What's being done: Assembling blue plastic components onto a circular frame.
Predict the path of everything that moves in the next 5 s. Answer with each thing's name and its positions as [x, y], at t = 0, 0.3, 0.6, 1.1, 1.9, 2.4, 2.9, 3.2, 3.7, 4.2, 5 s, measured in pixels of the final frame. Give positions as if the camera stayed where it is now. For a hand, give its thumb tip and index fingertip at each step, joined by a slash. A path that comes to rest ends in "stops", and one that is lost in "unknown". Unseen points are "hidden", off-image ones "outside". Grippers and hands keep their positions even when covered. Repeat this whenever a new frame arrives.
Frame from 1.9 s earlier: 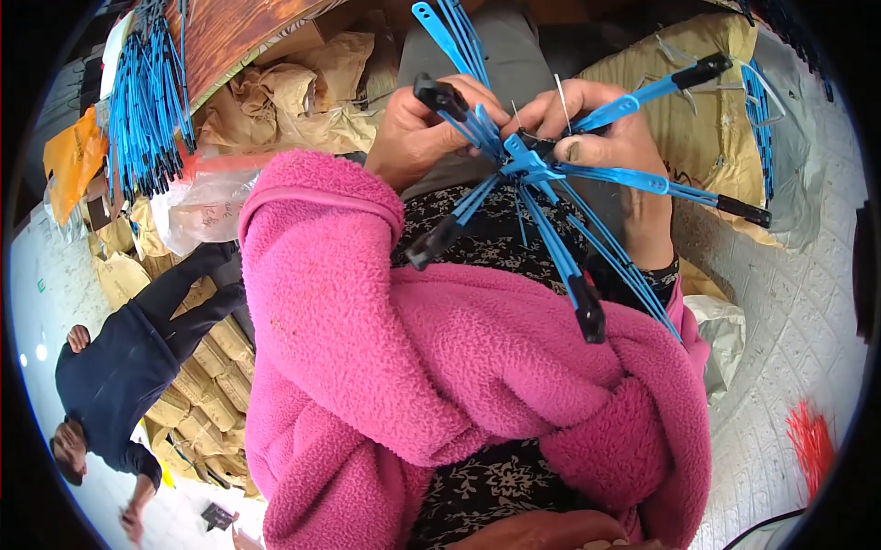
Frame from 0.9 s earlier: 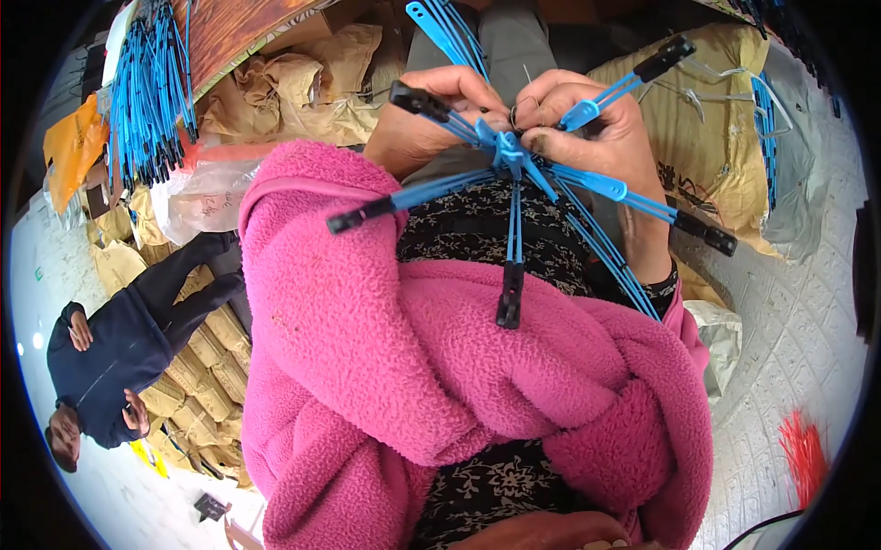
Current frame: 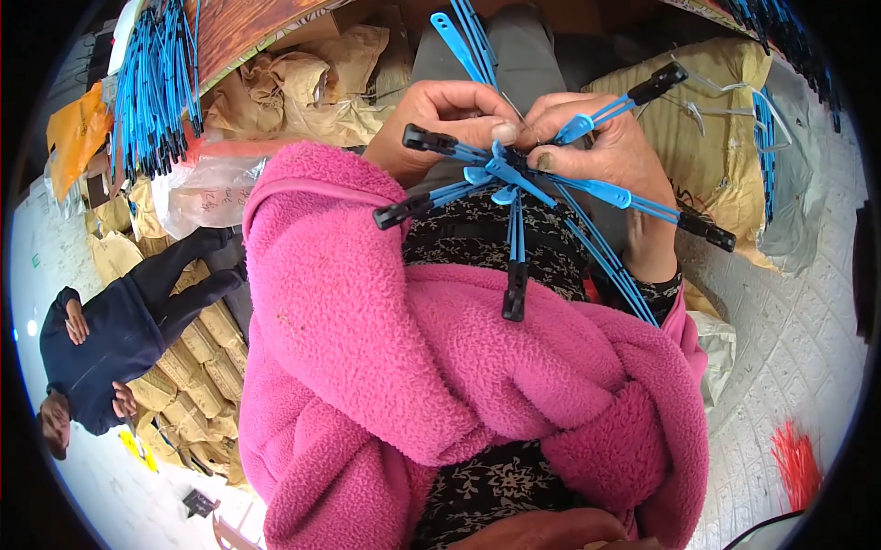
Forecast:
blue umbrella rib assembly with black tips: [515, 168] [515, 166] [509, 161] [526, 159] [559, 151] [535, 155] [531, 156] [528, 154] [522, 157] [527, 162] [544, 166]
thin metal wire: [515, 110] [520, 107] [523, 119] [540, 103] [574, 53] [549, 89] [543, 91] [532, 95] [533, 103] [540, 110] [556, 107]
left hand: [506, 133]/[514, 124] [503, 115]/[514, 119] [491, 110]/[511, 106] [488, 95]/[509, 87] [507, 90]/[523, 82] [513, 85]/[519, 71] [515, 87]/[520, 74] [511, 90]/[519, 77] [509, 104]/[514, 80] [520, 109]/[522, 85] [532, 109]/[545, 103]
right hand: [537, 170]/[528, 150] [532, 158]/[523, 137] [528, 167]/[518, 136] [543, 146]/[534, 114] [583, 118]/[570, 86] [548, 140]/[531, 104] [546, 139]/[523, 97] [542, 140]/[522, 98] [539, 150]/[527, 106] [539, 150]/[533, 110] [557, 160]/[551, 105]

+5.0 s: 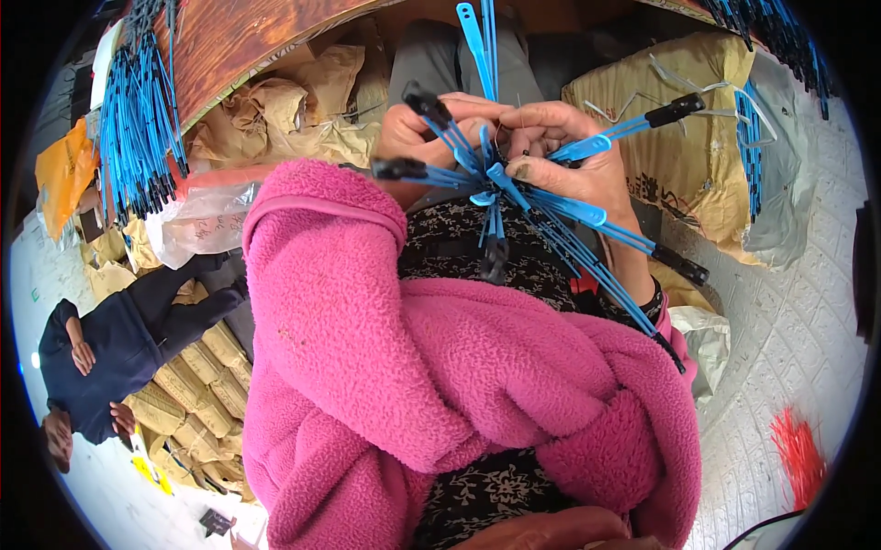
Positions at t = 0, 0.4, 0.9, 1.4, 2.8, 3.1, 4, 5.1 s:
blue umbrella rib assembly with black tips: [502, 180] [506, 184] [517, 182] [508, 188] [512, 243] [514, 246] [479, 205] [439, 220]
thin metal wire: [509, 124] [513, 124] [542, 125] hidden hidden [535, 242] hidden [415, 193]
left hand: [487, 128]/[501, 119] [490, 142]/[503, 122] [505, 126]/[516, 113] [429, 117]/[453, 104] [457, 201]/[460, 191] [357, 137]/[358, 128] [389, 162]/[390, 146] [402, 181]/[406, 160]
right hand: [513, 174]/[505, 122] [521, 181]/[517, 150] [537, 175]/[525, 154] [551, 188]/[528, 173] [545, 210]/[522, 169] [577, 276]/[542, 243] [507, 147]/[463, 114] [455, 223]/[430, 207]

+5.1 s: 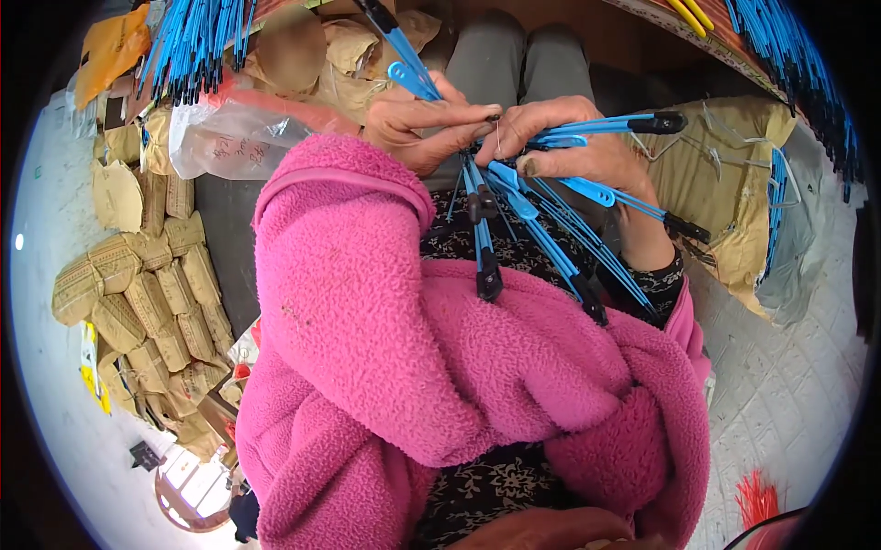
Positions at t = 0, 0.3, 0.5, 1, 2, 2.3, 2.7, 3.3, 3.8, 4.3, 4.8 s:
blue umbrella rib assembly with black tips: [505, 173] [513, 170] [521, 181] [525, 180] [507, 115] [482, 81] [477, 90] [482, 95] [469, 88] [473, 119] [476, 98]
thin metal wire: [497, 137] [506, 136] [515, 146] [520, 146] [503, 32] [476, 10] [461, 29] [470, 40] hidden hidden hidden
left hand: [477, 133]/[493, 111] [484, 132]/[500, 111] [492, 140]/[511, 120] [498, 144]/[517, 124] [477, 128]/[483, 48] [488, 85]/[461, 20] [453, 61]/[457, 34] [450, 58]/[454, 45] [383, 21]/[402, 18] [447, 96]/[448, 84] [403, 32]/[410, 25]
right hand: [526, 175]/[503, 157] [535, 171]/[512, 154] [542, 179]/[520, 162] [548, 180]/[525, 162] [508, 74]/[500, 64] [477, 42]/[471, 35] [466, 66]/[461, 59] [490, 66]/[483, 53] [537, 4]/outside [557, 57]/[544, 46] [524, 141]/[514, 145]

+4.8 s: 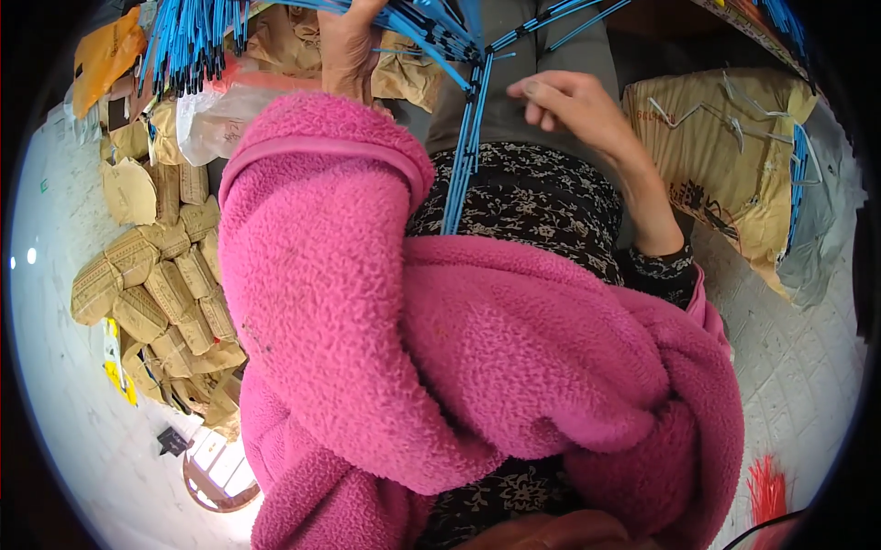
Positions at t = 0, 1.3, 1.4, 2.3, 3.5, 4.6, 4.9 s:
blue umbrella rib assembly with black tips: [461, 48] [502, 95] [507, 94] [500, 96] [489, 86] [481, 84] [481, 88]
thin metal wire: hidden hidden hidden hidden [482, 32] [463, 14] [473, 20]
left hand: outside outside outside outside [478, 54]/[478, 45] [465, 39]/[461, 27] [493, 56]/[483, 37]
right hand: [523, 89]/[514, 94] [527, 35]/[514, 34] [530, 45]/[514, 40] [540, 139]/[551, 146] [517, 102]/[522, 86] [546, 104]/[547, 89] [528, 92]/[528, 76]

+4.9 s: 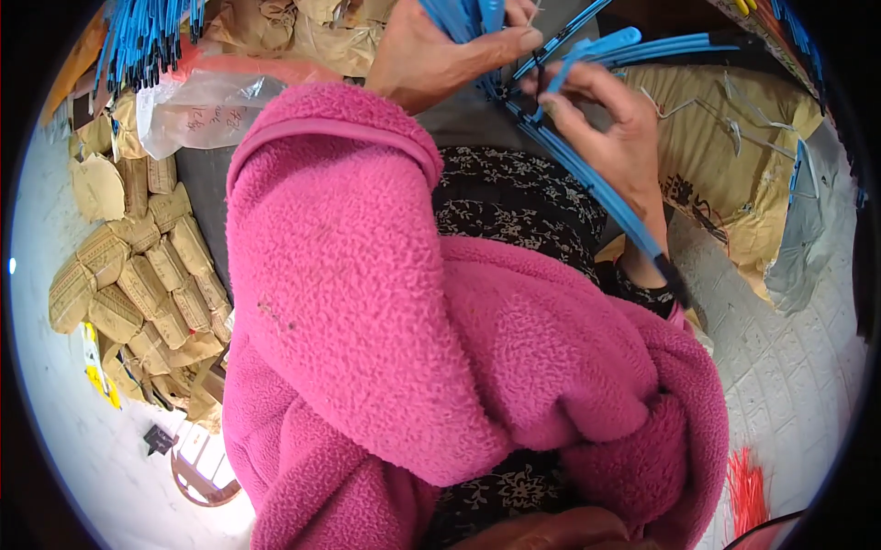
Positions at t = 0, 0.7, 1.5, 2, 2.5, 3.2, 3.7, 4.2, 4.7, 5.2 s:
blue umbrella rib assembly with black tips: [516, 89] [508, 66] [510, 68] [519, 66] [520, 68] [516, 68] [514, 68] [518, 99] [521, 95] [548, 94]
thin metal wire: [531, 21] [524, 6] outside [540, 19] [540, 22] [547, 15] [517, 27] [490, 39] [502, 31] [519, 19]
left hand: [550, 65]/[537, 40] [519, 49]/[518, 28] [513, 25]/[510, 16] [528, 35]/[528, 26] [524, 40]/[525, 31] [528, 27]/[531, 17] [517, 35]/[518, 28] [469, 63]/[453, 54] [475, 55]/[477, 47] [491, 43]/[483, 41]
right hand: [557, 96]/[559, 79] [537, 51]/[554, 48] [561, 28]/[562, 27] [562, 31]/[555, 22] [563, 33]/[554, 23] [552, 40]/[542, 29] [539, 59]/[547, 52] [679, 124]/[663, 128] [641, 115]/[626, 95] [671, 61]/[636, 42]

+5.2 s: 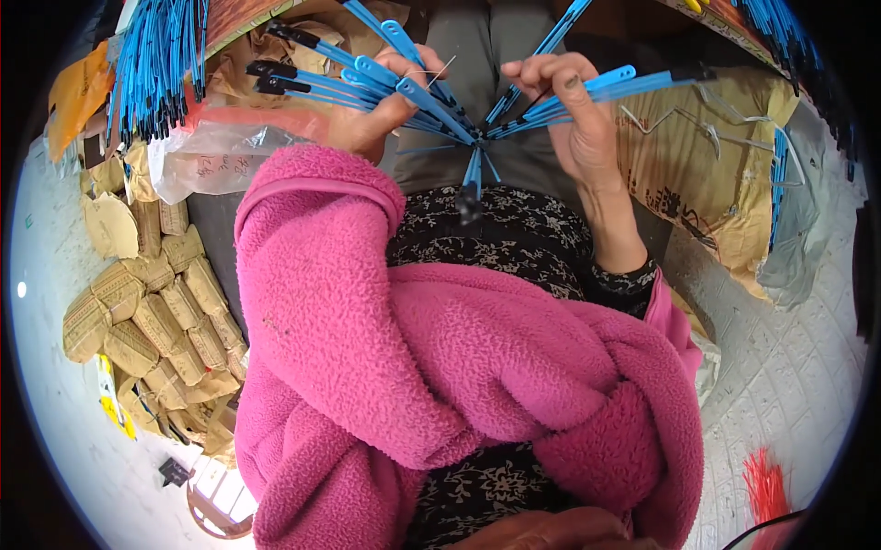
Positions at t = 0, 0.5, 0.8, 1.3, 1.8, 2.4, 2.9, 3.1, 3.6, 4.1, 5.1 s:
blue umbrella rib assembly with black tips: [471, 129] [446, 122] [448, 127] [453, 128] [453, 126] [453, 117] [455, 113] [456, 112] [473, 127] [488, 139] [467, 129]
thin metal wire: [440, 71] [439, 77] [444, 81] [449, 82] [448, 76] [448, 56] [456, 52] [456, 53] [432, 106] [449, 126] [451, 91]
left hand: [419, 98]/[417, 95] [427, 105]/[422, 93] [435, 105]/[431, 95] [439, 102]/[437, 89] [436, 99]/[432, 87] [444, 85]/[434, 76] [442, 78]/[432, 61] [443, 75]/[436, 58] [422, 125]/[432, 114] [432, 146]/[441, 138] [452, 99]/[442, 103]
right hand: [573, 73]/[544, 64] [487, 77]/[466, 67] [476, 83]/[458, 62] [477, 80]/[462, 59] [473, 76]/[461, 55] [464, 80]/[458, 60] [469, 75]/[471, 65] [471, 77]/[473, 65] [547, 163]/[518, 137] [610, 90]/[583, 77] [493, 90]/[483, 87]

